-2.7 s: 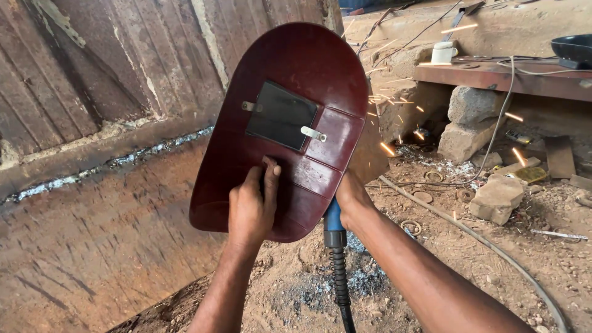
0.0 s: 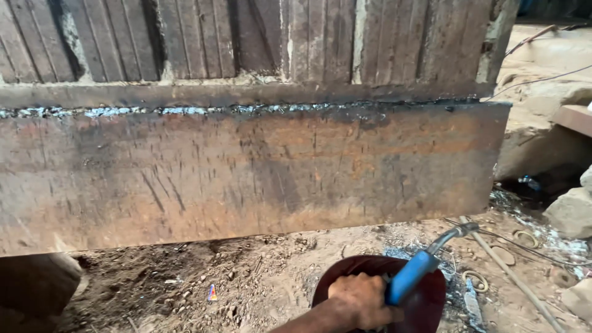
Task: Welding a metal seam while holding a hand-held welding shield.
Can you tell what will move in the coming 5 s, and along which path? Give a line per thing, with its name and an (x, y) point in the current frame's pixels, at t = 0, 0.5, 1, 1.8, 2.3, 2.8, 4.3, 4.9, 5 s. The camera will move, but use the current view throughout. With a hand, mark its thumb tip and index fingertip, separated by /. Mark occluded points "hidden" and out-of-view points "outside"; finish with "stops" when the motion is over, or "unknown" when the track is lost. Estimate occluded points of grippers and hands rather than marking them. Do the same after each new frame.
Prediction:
dark red welding shield: (388, 294) (385, 294) (393, 295) (388, 181) (271, 105) (306, 112) (412, 145) stops
blue-handled welding torch: hidden hidden (418, 278) (555, 220) (483, 222) (484, 218) (481, 230) stops
left hand: (399, 319)/(375, 297) (401, 323)/(374, 306) (411, 324)/(387, 299) (388, 187)/(357, 179) (276, 126)/(282, 148) (306, 133)/(310, 154) (395, 174)/(381, 179) stops

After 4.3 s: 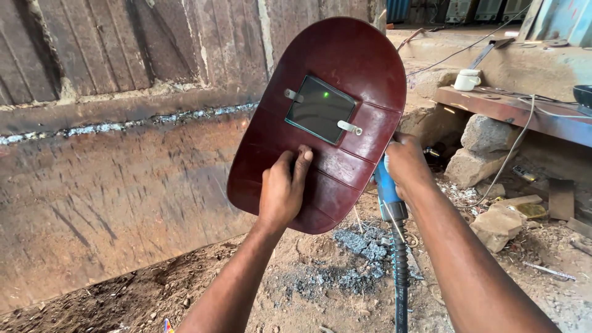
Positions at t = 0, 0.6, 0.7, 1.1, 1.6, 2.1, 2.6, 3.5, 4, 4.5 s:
right hand: (379, 138)/(371, 141) (375, 136)/(368, 140) (376, 136)/(368, 140) (374, 137)/(368, 140) (375, 137)/(367, 145) (374, 136)/(369, 144) (371, 134)/(366, 143) (366, 133)/(362, 144) (368, 136)/(363, 146) (365, 134)/(361, 149)

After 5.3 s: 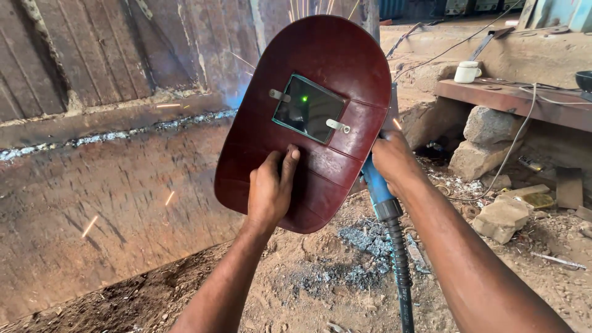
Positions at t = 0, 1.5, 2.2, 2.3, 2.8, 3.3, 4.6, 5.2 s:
dark red welding shield: (303, 125) (300, 125) (297, 125) (297, 125) (296, 125) (295, 125) (290, 126) (150, 99)
blue-handled welding torch: (376, 182) (372, 183) (371, 183) (371, 184) (369, 184) (368, 183) (364, 183) (395, 166)
left hand: (296, 150)/(290, 161) (291, 150)/(285, 164) (289, 150)/(283, 164) (289, 150)/(283, 164) (288, 150)/(281, 165) (286, 150)/(280, 163) (282, 150)/(276, 162) (168, 117)/(187, 141)
right hand: (359, 132)/(355, 143) (353, 132)/(348, 148) (351, 129)/(346, 144) (352, 132)/(348, 148) (352, 132)/(348, 150) (347, 132)/(345, 152) (347, 134)/(348, 148) (399, 127)/(396, 133)

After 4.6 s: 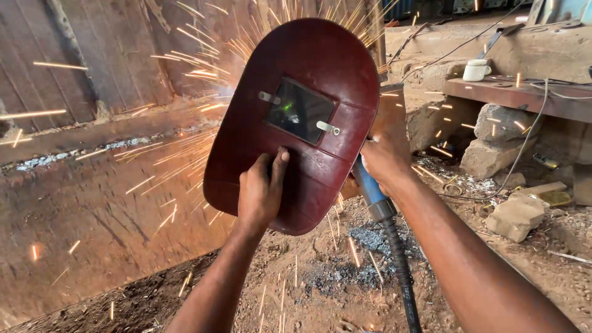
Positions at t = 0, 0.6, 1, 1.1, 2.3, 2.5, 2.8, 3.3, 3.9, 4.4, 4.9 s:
dark red welding shield: (292, 128) (155, 105) (211, 111) (220, 113) (322, 129) (323, 130) (320, 130) (319, 130) stops
blue-handled welding torch: (368, 184) (400, 167) (372, 180) (371, 180) (370, 203) (370, 204) (367, 203) stops
left hand: (285, 152)/(279, 164) (172, 122)/(192, 144) (217, 130)/(231, 149) (225, 132)/(236, 151) (314, 154)/(308, 159) (315, 154)/(308, 157) (313, 154)/(307, 156) (311, 153)/(305, 158) (309, 153)/(302, 158) stops
right hand: (350, 135)/(352, 149) (403, 127)/(400, 133) (379, 142)/(363, 150) (378, 143)/(363, 151) (370, 148)/(366, 146) (368, 145)/(372, 133) (366, 145)/(370, 135) (369, 150)/(363, 145) (365, 151)/(358, 149) stops

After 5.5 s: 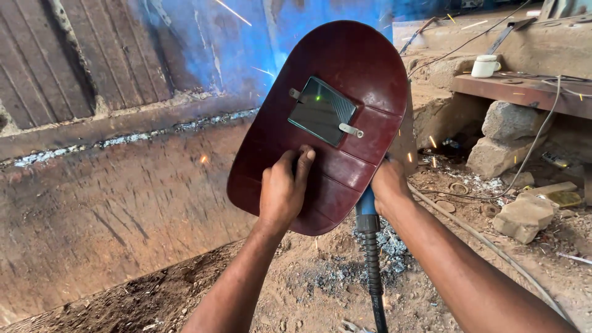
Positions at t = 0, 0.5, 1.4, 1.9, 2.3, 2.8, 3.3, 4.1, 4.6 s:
left hand: (310, 151)/(304, 153) (310, 152)/(303, 158) (307, 151)/(299, 156) (307, 151)/(300, 154) (305, 151)/(297, 154) (305, 151)/(297, 159) (303, 152)/(294, 159) stops
right hand: (368, 149)/(359, 156) (368, 147)/(359, 150) (360, 148)/(353, 153) (360, 148)/(354, 155) (359, 147)/(351, 151) (359, 149)/(351, 153) (356, 149)/(347, 155) stops

